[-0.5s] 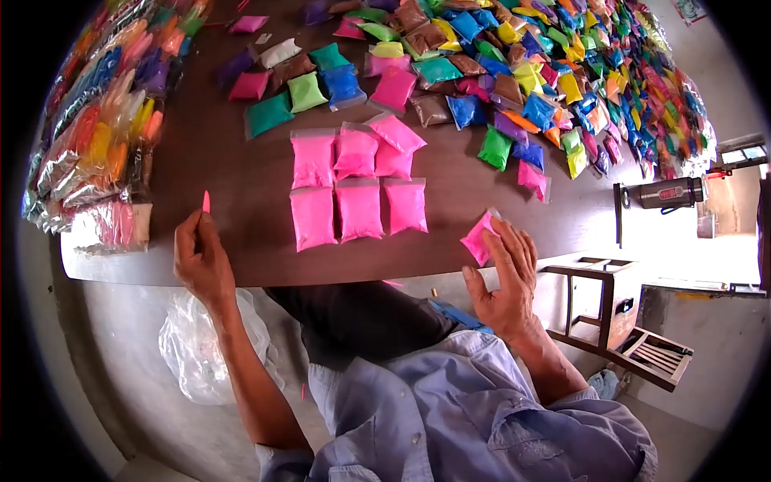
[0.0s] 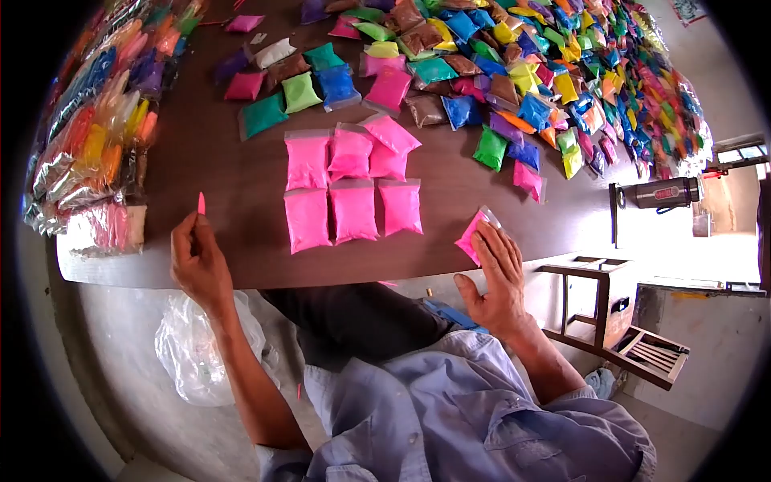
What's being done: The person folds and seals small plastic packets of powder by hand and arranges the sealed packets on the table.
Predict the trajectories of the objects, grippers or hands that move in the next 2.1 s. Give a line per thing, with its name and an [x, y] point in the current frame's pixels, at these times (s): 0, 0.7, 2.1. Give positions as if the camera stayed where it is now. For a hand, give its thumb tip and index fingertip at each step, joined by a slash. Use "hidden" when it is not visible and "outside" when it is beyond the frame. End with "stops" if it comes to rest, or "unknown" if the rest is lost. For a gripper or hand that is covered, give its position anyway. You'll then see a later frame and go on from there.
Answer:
pink powder packet: [476, 235] [471, 241] [397, 209]
right hand: [462, 274]/[479, 233] [468, 266]/[471, 241] [427, 208]/[425, 176]

